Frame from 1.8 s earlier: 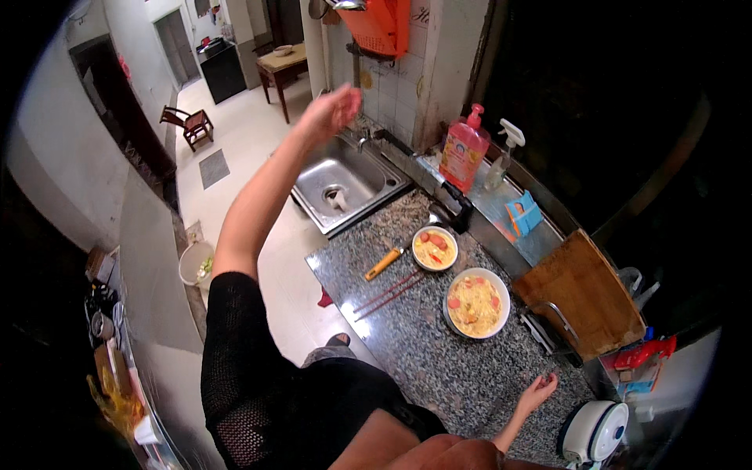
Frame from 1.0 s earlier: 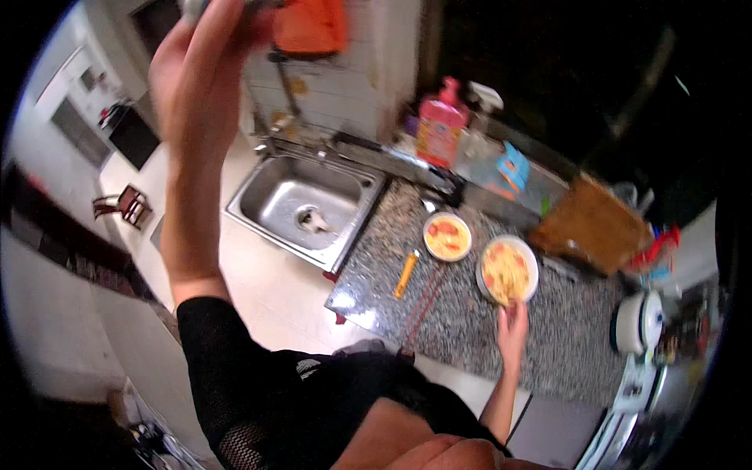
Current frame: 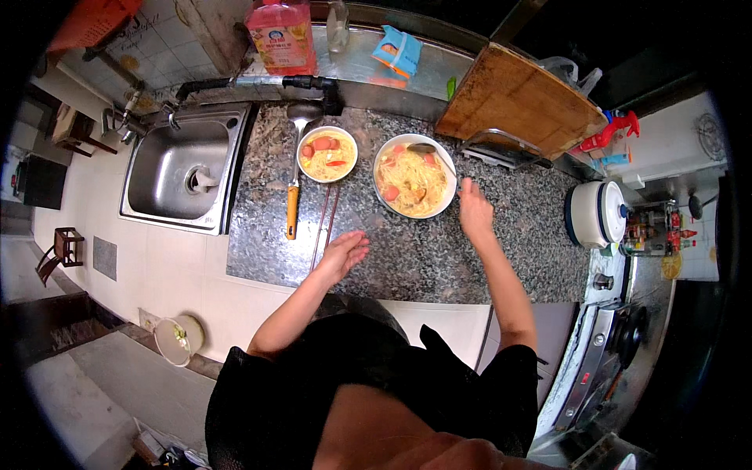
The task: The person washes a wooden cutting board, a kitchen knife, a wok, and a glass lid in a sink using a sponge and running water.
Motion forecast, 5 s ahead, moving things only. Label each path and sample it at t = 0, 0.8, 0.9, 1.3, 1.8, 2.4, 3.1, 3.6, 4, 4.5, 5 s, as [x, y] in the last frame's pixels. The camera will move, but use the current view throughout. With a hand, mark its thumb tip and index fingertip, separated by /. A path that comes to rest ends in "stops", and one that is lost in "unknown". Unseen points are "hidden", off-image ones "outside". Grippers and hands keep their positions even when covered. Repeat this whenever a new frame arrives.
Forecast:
large white bowl of noodles: [415, 176] [416, 176] [414, 176] [411, 183] [253, 245] [90, 279] [51, 214] [58, 145] [62, 126] [71, 112] [74, 91]
purple-handled metal ladle: [447, 166] [150, 109] stops
left hand: [357, 235]/[363, 235] [383, 192]/[386, 182] [384, 191]/[388, 182] [379, 201]/[379, 184] [247, 267]/[256, 248] [105, 298]/[111, 287] [62, 231]/[66, 226] [64, 156]/[68, 152] [66, 135]/[68, 134] [75, 125]/[79, 122] [80, 105]/[84, 104]
right hand: [463, 195]/[467, 193] [456, 191]/[441, 187] [457, 191]/[440, 186] [464, 198]/[442, 188] [318, 240]/[308, 220] [108, 250]/[114, 248] [64, 193]/[69, 197] [74, 128]/[77, 131] [76, 107]/[79, 112] [89, 99]/[91, 103] [92, 83]/[94, 88]

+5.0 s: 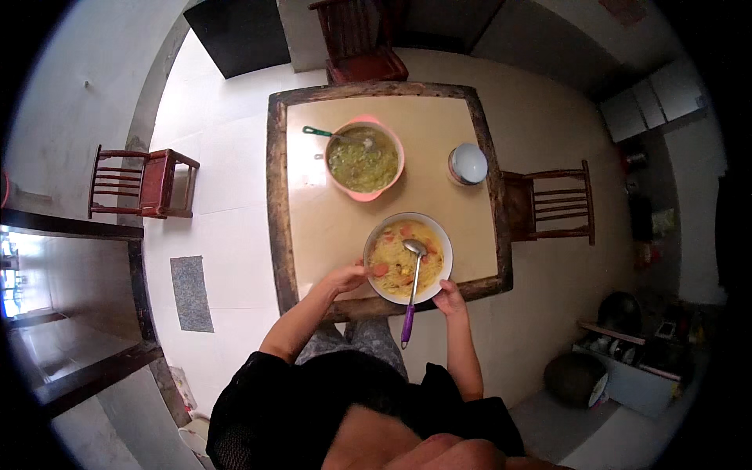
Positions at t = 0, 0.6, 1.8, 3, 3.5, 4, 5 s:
large white bowl of noodles: [408, 257] [427, 213] [415, 214] stops
left hand: [369, 275]/[380, 259] [385, 241]/[392, 232] [331, 368]/[330, 366] [286, 426]/[290, 419] [254, 464]/[260, 458] outside outside
right hand: [439, 284]/[429, 266] [452, 240]/[439, 233] [355, 215]/[356, 201] [173, 427]/[173, 431] [185, 421]/[185, 419] [189, 459]/[188, 456] outside

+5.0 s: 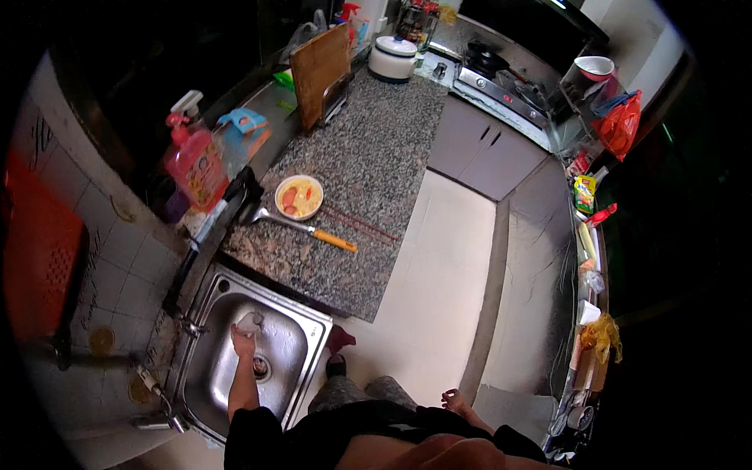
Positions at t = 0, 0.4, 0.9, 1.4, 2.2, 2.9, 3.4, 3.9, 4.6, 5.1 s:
black wok with wooden handle: [486, 58] [486, 58] [486, 58] [486, 58] [486, 58] [504, 59] [475, 101] [482, 293] [316, 429] [245, 390]
left hand: [254, 336]/[239, 329] [250, 305]/[252, 307] [393, 205]/[393, 208] [454, 151]/[458, 156] [511, 78]/[508, 88] [524, 87]/[522, 88] [546, 143]/[542, 145] [546, 255]/[542, 260] [437, 430]/[432, 431] [309, 441]/[306, 441]
right hand: [440, 395]/[445, 394] [442, 369]/[447, 367] [488, 302]/[488, 303] [499, 252]/[497, 254] [526, 187]/[525, 189] [497, 144]/[496, 145] [465, 177]/[463, 177] [428, 229]/[427, 228] [394, 331]/[394, 331] [350, 348]/[348, 349]

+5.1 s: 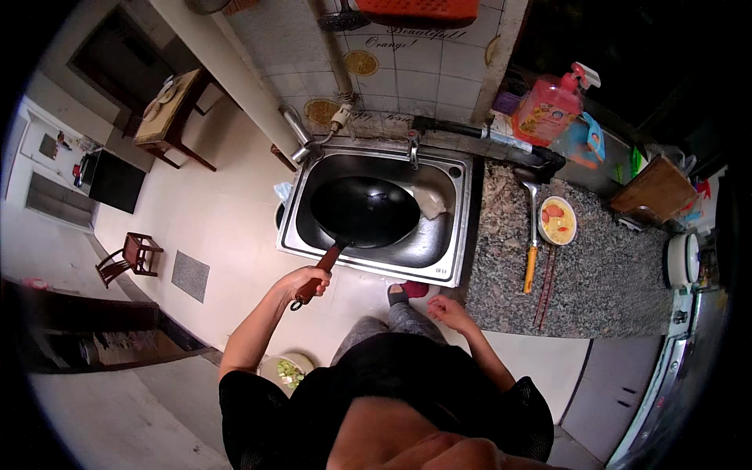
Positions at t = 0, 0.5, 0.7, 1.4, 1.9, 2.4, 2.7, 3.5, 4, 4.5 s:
steel wool scrubber: hidden hidden hidden hidden [521, 68] [574, 116] [566, 111] [521, 152] [372, 223] [388, 214]
left hand: [328, 280]/[327, 277] [295, 274]/[299, 272] [295, 273]/[297, 274] [268, 254]/[265, 255] [378, 175]/[376, 173] [567, 82]/[586, 71] [563, 87]/[582, 74] [479, 161]/[490, 152] [306, 166]/[304, 154] [299, 194]/[293, 186]
right hand: [430, 307]/[428, 304] [414, 285]/[414, 283] [442, 231]/[441, 232] [505, 78]/[507, 78] [532, 79]/[540, 76] [580, 136]/[582, 133] [574, 129]/[575, 126] [532, 167]/[533, 161] [384, 226]/[387, 223] [393, 220]/[397, 215]

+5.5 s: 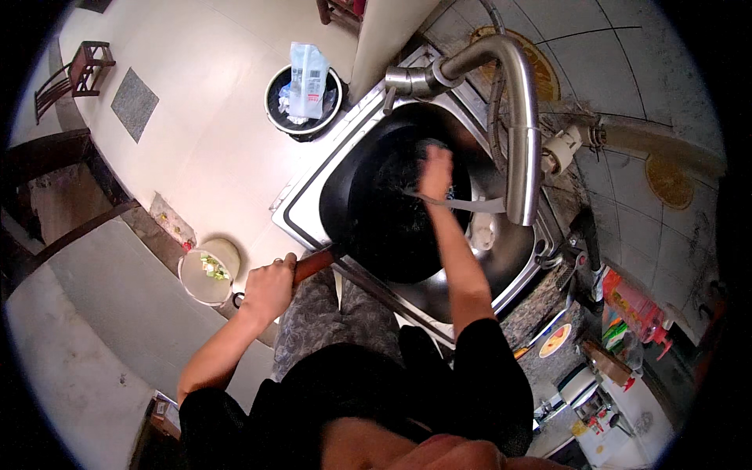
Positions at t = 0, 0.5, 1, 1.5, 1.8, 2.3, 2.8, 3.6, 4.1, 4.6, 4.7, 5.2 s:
black wok with wooden handle: [402, 206] [406, 206] [408, 210] [411, 213] [412, 212] [416, 213] [418, 215] [420, 214] [421, 218] [416, 215] stops
steel wool scrubber: [430, 149] [410, 203] [412, 171] [441, 181] [445, 186] [409, 263] [401, 211] [413, 220] [405, 250] [383, 211] [391, 210] [391, 209]
left hand: [289, 278]/[288, 264] [297, 278]/[295, 264] [295, 275]/[298, 264] [298, 279]/[303, 267] [297, 278]/[301, 266] [305, 276]/[306, 264] [303, 278]/[309, 266] stops
right hand: [417, 167]/[417, 166] [414, 200]/[425, 188] [415, 167]/[421, 162] [439, 199]/[437, 197] [436, 212]/[433, 206] [417, 262]/[414, 252] [409, 213]/[409, 201] [413, 220]/[424, 205] [422, 267]/[420, 263] [389, 216]/[386, 191] [396, 219]/[399, 191] [394, 216]/[396, 200]

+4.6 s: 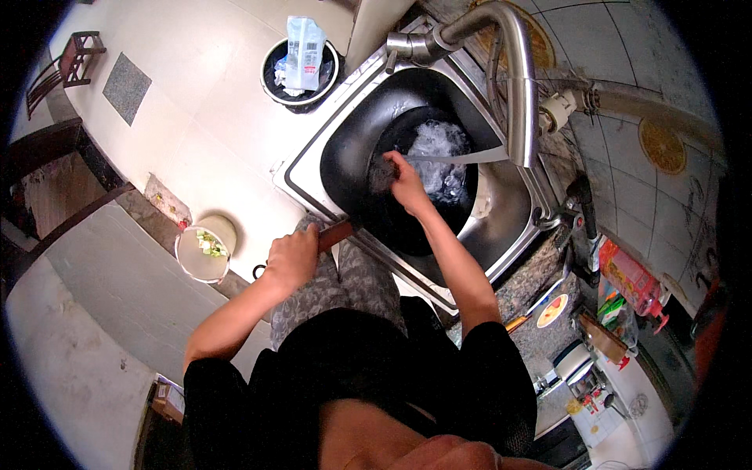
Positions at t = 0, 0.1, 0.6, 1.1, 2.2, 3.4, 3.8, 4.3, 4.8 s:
black wok with wooden handle: [414, 181] [412, 181] [412, 177] [416, 179] [417, 183] [450, 233] [437, 196] [397, 165] [396, 167]
steel wool scrubber: [382, 175] [390, 173] [389, 174] [412, 131] [398, 144] [481, 174] [461, 181] [430, 167] [420, 202]
left hand: [308, 248]/[308, 236] [307, 248]/[307, 236] [308, 245]/[310, 234] [313, 258]/[311, 242] [315, 252]/[312, 240] [376, 304]/[368, 303] [357, 290]/[347, 288] [320, 253]/[319, 227] [314, 247]/[315, 230]
right hand: [388, 180]/[385, 156] [396, 182]/[398, 154] [392, 181]/[394, 166] [419, 147]/[421, 132] [397, 160]/[402, 143] [490, 191]/[498, 163] [460, 197]/[471, 167] [432, 174]/[445, 160] [415, 194]/[413, 184]

